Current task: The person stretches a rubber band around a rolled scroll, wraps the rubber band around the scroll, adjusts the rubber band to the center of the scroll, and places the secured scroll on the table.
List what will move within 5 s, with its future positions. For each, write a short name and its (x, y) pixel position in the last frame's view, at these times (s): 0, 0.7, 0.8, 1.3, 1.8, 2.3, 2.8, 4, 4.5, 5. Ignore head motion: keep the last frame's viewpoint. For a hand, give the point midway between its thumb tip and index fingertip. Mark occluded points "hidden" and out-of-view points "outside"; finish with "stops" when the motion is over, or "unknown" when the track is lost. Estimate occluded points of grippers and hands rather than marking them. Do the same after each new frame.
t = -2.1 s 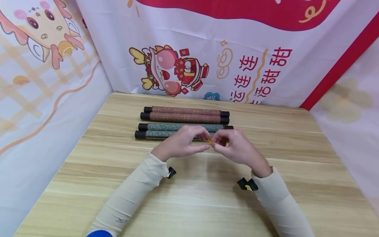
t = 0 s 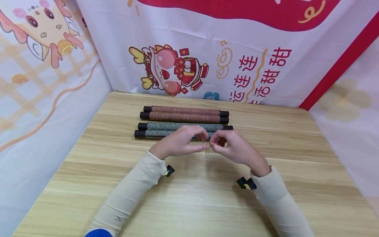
yellow rubber band: (208, 147) (206, 140) (206, 139) (210, 149) (211, 149) (211, 140) (219, 139) (224, 144) stops
left hand: (205, 144) (187, 138) (190, 141) (206, 147) (207, 145) (203, 140) (191, 130) (179, 115) (179, 119) (180, 118)
right hand: (208, 145) (219, 139) (215, 142) (209, 147) (206, 147) (212, 138) (220, 140) (224, 143) stops

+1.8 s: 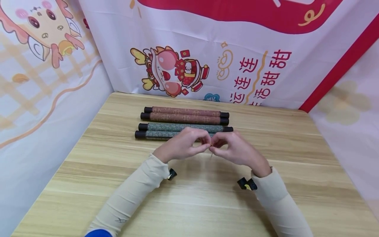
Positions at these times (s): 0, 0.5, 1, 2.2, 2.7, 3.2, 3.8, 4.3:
brown patterned rolled scroll: (186, 116) (186, 116) (186, 116) (186, 116) (185, 117) (185, 116) (180, 107) (173, 112)
yellow rubber band: (211, 150) (211, 141) (220, 140) (225, 145) (225, 145) (224, 145) (225, 147) (224, 148)
left hand: (207, 146) (203, 141) (191, 131) (179, 116) (180, 120) (180, 119) (179, 112) (173, 115)
right hand: (206, 148) (212, 139) (220, 141) (224, 144) stops

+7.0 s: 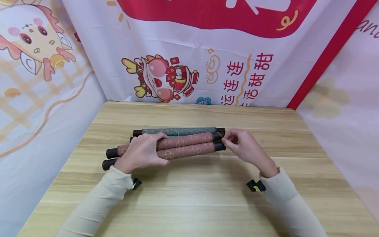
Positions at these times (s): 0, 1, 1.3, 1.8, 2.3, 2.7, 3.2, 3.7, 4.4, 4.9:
brown patterned rolled scroll: (166, 149) (170, 149) (172, 150) (175, 154) (177, 155) (177, 151) (177, 149) (182, 154) (185, 161) (182, 163)
yellow rubber band: (220, 136) (222, 134) (223, 137) (229, 148) (229, 154) (221, 141) (217, 138) (223, 142) (220, 151) (218, 149)
left hand: (166, 151) (170, 150) (172, 152) (175, 155) (177, 157) (176, 152) (175, 151) (179, 155) (195, 160) (209, 161)
right hand: (220, 142) (222, 141) (221, 138) (222, 135) (216, 140) (217, 141) (217, 143) (215, 135) (210, 134) (212, 139)

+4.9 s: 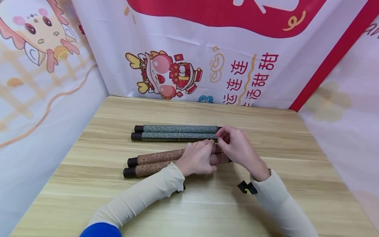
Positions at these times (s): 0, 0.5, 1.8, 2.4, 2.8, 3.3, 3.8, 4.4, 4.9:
brown patterned rolled scroll: (183, 161) (184, 162) (170, 139) (172, 143) (170, 144) (177, 148) stops
yellow rubber band: (220, 148) (214, 145) (204, 138) (208, 134) (212, 132) (209, 143) (208, 143) (211, 143) (207, 143)
left hand: (211, 160) (211, 160) (201, 127) (204, 126) (200, 127) (205, 132) (208, 145) (216, 146) (213, 147)
right hand: (214, 138) (210, 141) (197, 168) (203, 161) (222, 156) (219, 160) (225, 145) (218, 131) (218, 131)

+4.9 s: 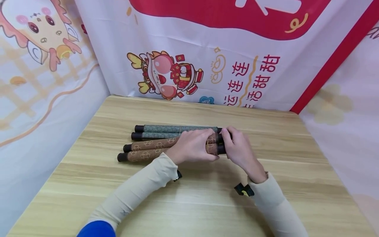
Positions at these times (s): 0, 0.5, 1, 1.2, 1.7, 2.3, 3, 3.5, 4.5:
brown patterned rolled scroll: (176, 147) (181, 147) (183, 146) stops
yellow rubber band: (207, 144) (209, 144) (205, 143) (203, 145) (199, 144) hidden hidden (186, 148) (183, 144)
left hand: (213, 148) (211, 145) (206, 144) (213, 143) (203, 145) (211, 145) (216, 144) (190, 147) (181, 146)
right hand: (219, 132) (225, 130) (228, 129) (227, 130) (228, 129) (229, 128) (228, 128) (231, 128) (230, 131)

